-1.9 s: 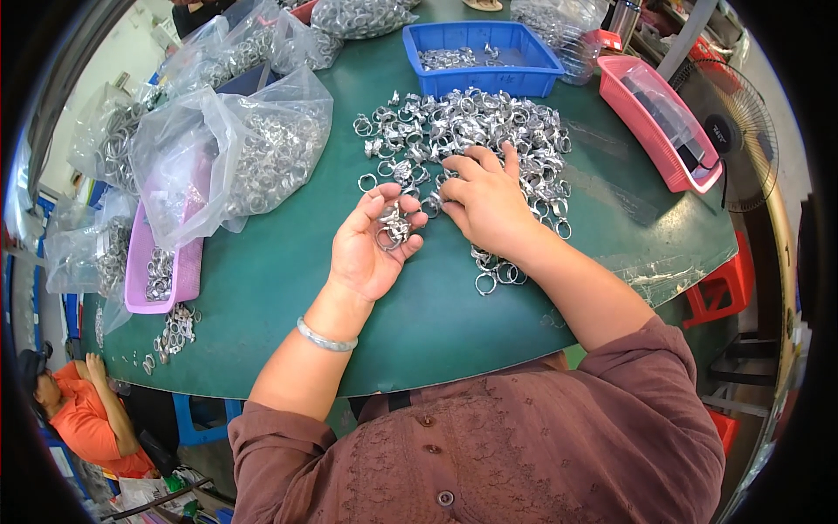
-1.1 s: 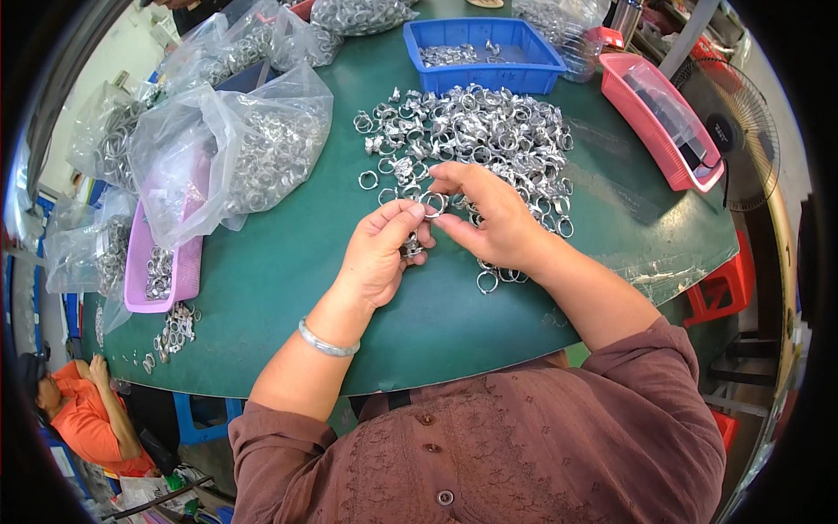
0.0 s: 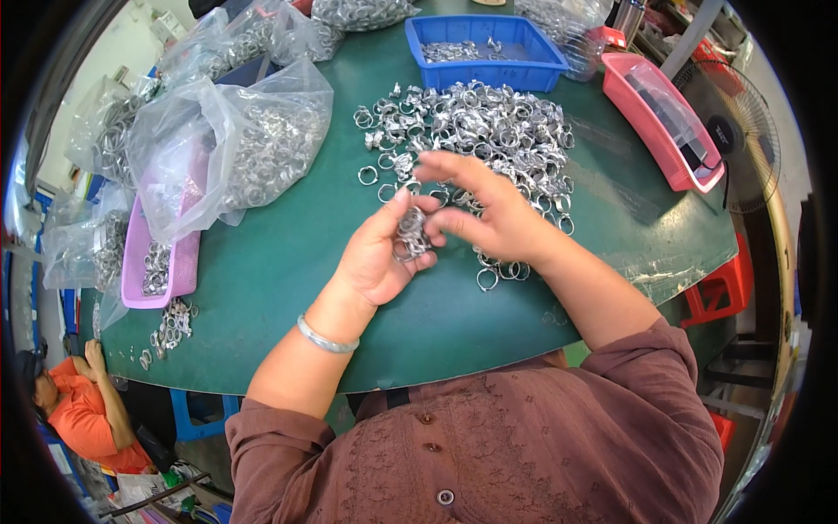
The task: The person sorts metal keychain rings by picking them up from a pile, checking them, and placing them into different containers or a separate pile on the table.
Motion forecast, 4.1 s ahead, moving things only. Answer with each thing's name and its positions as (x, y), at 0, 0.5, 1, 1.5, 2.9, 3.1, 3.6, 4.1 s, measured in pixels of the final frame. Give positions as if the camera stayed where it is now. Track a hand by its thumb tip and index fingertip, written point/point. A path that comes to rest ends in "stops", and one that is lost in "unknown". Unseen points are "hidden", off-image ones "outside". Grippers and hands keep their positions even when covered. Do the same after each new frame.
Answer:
bunch of silver keychain rings: (414, 238) (382, 217) (400, 229) (409, 243) (246, 162) (172, 162) hidden hidden
silver keychain ring: hidden (442, 203) (436, 190) (455, 187) hidden hidden hidden hidden
left hand: (401, 191)/(429, 210) (367, 180)/(385, 175) (398, 193)/(407, 189) (419, 208)/(427, 185) (216, 146)/(241, 125) (148, 144)/(164, 132) (262, 132)/(248, 106) (477, 247)/(454, 227)
right hand: (441, 213)/(429, 158) (457, 206)/(449, 194) (450, 201)/(447, 193) (475, 171)/(460, 175) (455, 202)/(438, 200) (444, 204)/(429, 200) (491, 146)/(478, 138) (490, 220)/(475, 216)

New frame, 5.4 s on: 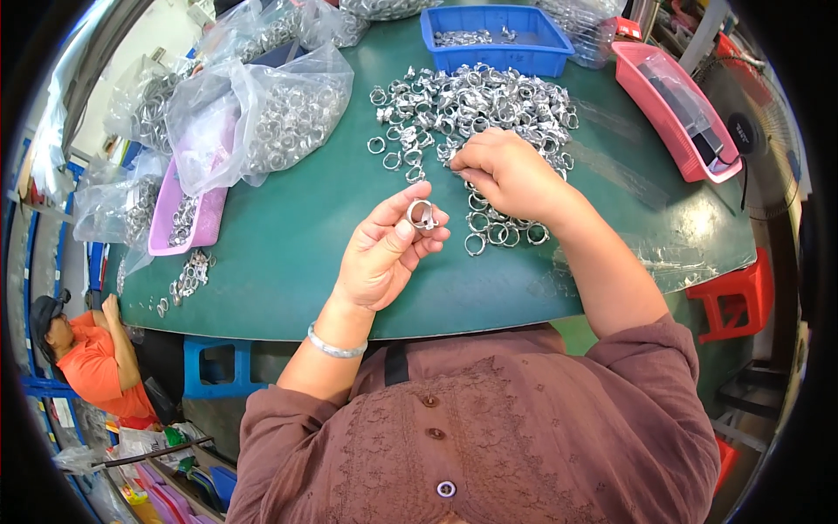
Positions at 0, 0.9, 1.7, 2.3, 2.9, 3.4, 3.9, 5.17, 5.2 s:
silver keychain ring: (422, 215) (422, 184) (413, 183) (410, 182) (401, 208) (396, 206) hidden hidden hidden
silver keychain ring: hidden (455, 168) (442, 169) (439, 164) (408, 150) (401, 154) (379, 172) hidden hidden
left hand: (407, 224)/(424, 186) (428, 160)/(439, 159) (444, 185)/(443, 152) (436, 178)/(435, 149) (390, 151)/(417, 147) (389, 153)/(412, 152) (363, 155)/(383, 139) (428, 167)/(438, 159) (427, 167)/(439, 163)
right hand: (467, 172)/(460, 165) (476, 172)/(464, 162) (457, 178)/(449, 165) (462, 166)/(451, 117) (466, 190)/(470, 174) (470, 185)/(468, 179) (463, 176)/(460, 161) (453, 174)/(446, 159) (453, 175)/(446, 162)

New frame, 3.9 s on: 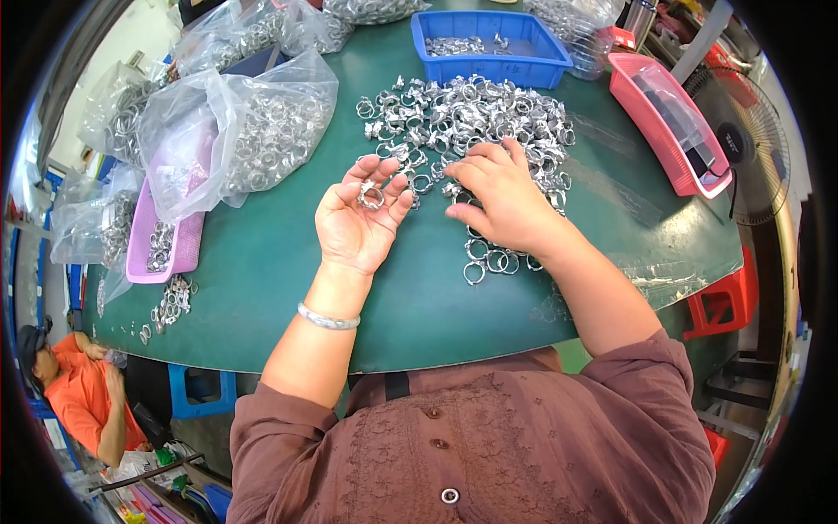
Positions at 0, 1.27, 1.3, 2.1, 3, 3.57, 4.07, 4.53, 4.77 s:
left hand: (353, 177)/(374, 160) (425, 193)/(434, 183) (424, 192)/(435, 186) (443, 216)/(442, 174) (450, 217)/(442, 186) stops
right hand: (459, 199)/(456, 182) (452, 200)/(445, 185) (451, 202)/(445, 188) (457, 191)/(452, 194) (456, 195)/(455, 202) stops

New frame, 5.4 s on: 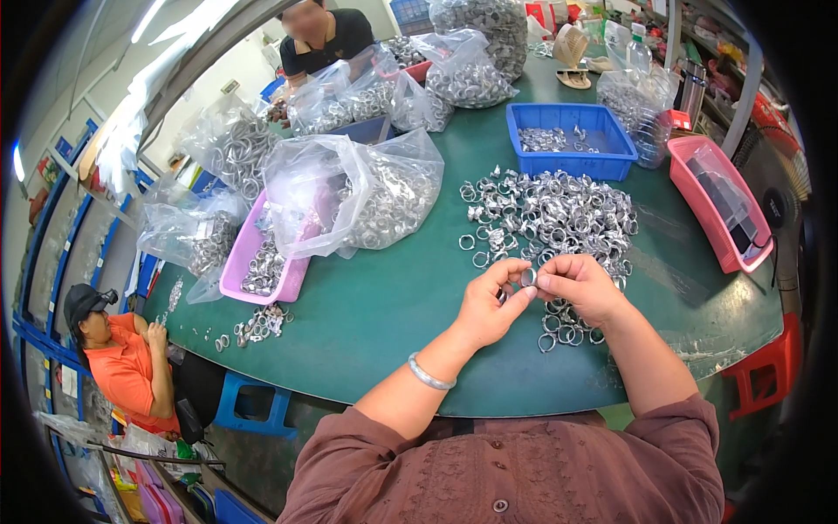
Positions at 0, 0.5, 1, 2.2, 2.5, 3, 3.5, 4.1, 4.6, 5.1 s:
silver keychain ring: (528, 278) (518, 266) (513, 262) (487, 251) hidden hidden hidden hidden hidden hidden
silver keychain ring: hidden hidden hidden hidden hidden (535, 253) (531, 271) (520, 265) (495, 254) (479, 250)
bunch of silver keychain rings: hidden hidden hidden (478, 284) (479, 280) (492, 291) (496, 294) (501, 299) (483, 290) (473, 279)
left hand: (528, 290)/(527, 265) (516, 272)/(517, 250) (507, 268)/(519, 249) (471, 252)/(494, 240) (468, 249)/(492, 242) (498, 265)/(504, 251) (521, 278)/(524, 261) (511, 272)/(521, 260) (479, 249)/(508, 253) (458, 242)/(489, 235)
right hand: (541, 280)/(539, 285) (541, 277)/(531, 271) (542, 285)/(529, 274) (557, 251)/(557, 241) (546, 268)/(551, 257) (546, 253)/(544, 251) (548, 255)/(540, 260) (545, 256)/(538, 263) (548, 254)/(538, 256) (541, 256)/(538, 254)

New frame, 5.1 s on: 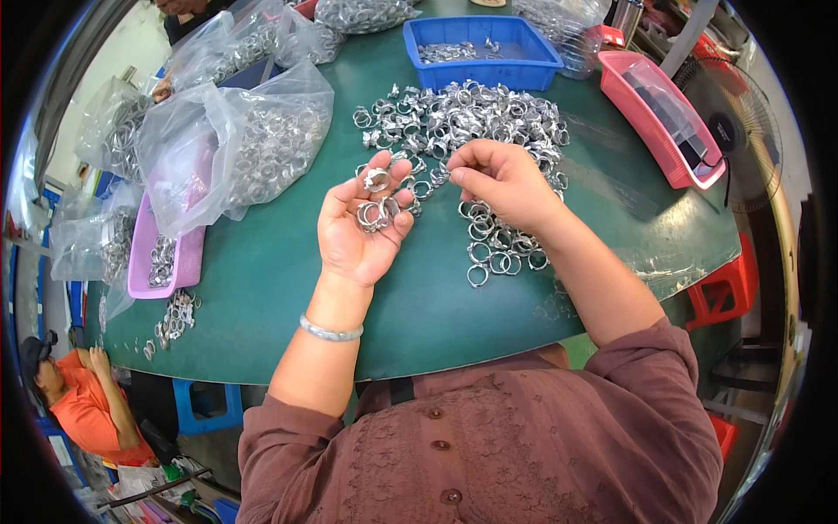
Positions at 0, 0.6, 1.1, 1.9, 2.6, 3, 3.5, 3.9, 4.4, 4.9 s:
silver keychain ring: (441, 176) (429, 176) (430, 187) (387, 175) (380, 179) hidden hidden hidden hidden hidden
bunch of silver keychain rings: (376, 215) (377, 214) (397, 215) (384, 218) (379, 219) (283, 186) hidden hidden hidden hidden
left hand: (350, 174)/(387, 159) (378, 181)/(375, 160) (437, 212)/(424, 167) (367, 173)/(404, 167) (362, 175)/(398, 170) (262, 151)/(285, 133) (202, 136)/(191, 118) (379, 184)/(382, 160) (415, 223)/(419, 187) (419, 223)/(420, 190)
right hand: (455, 175)/(451, 174) (435, 177)/(436, 180) (447, 171)/(440, 180) (452, 165)/(441, 173) (453, 166)/(444, 172) (484, 133)/(472, 128) (442, 183)/(431, 171) (430, 220)/(423, 214) (434, 218)/(427, 180) (439, 218)/(426, 166)

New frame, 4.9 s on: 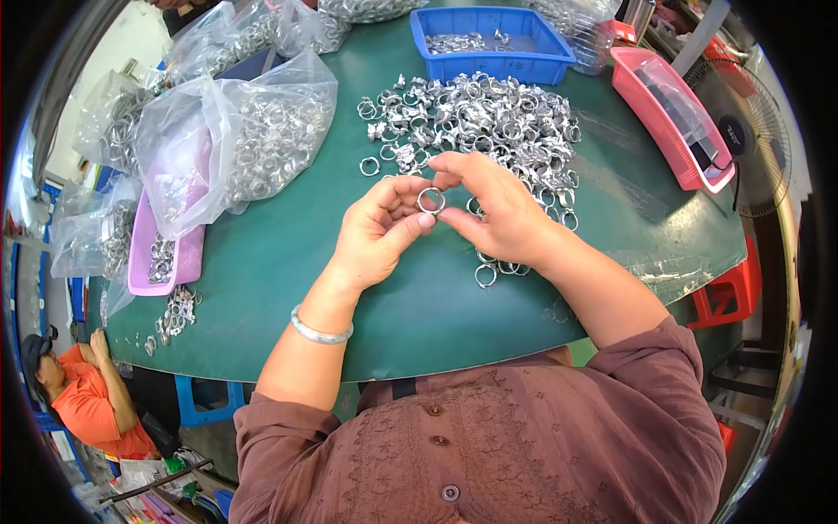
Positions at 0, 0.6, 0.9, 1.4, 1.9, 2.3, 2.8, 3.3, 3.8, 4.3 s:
left hand: (426, 220)/(428, 185) (428, 219)/(426, 187) (425, 212)/(422, 187) (424, 214)/(428, 201) (427, 212)/(431, 206) (429, 216)/(431, 211) (432, 216)/(433, 212) (413, 197)/(424, 199) (414, 197)/(425, 198) (426, 203)/(436, 204)
right hand: (447, 215)/(435, 162) (448, 214)/(435, 165) (447, 209)/(437, 171) (448, 199)/(437, 181) (447, 198)/(433, 183) (445, 202)/(430, 186) (445, 203)/(430, 188) (449, 195)/(428, 182) (446, 198)/(429, 184) (450, 205)/(437, 192)

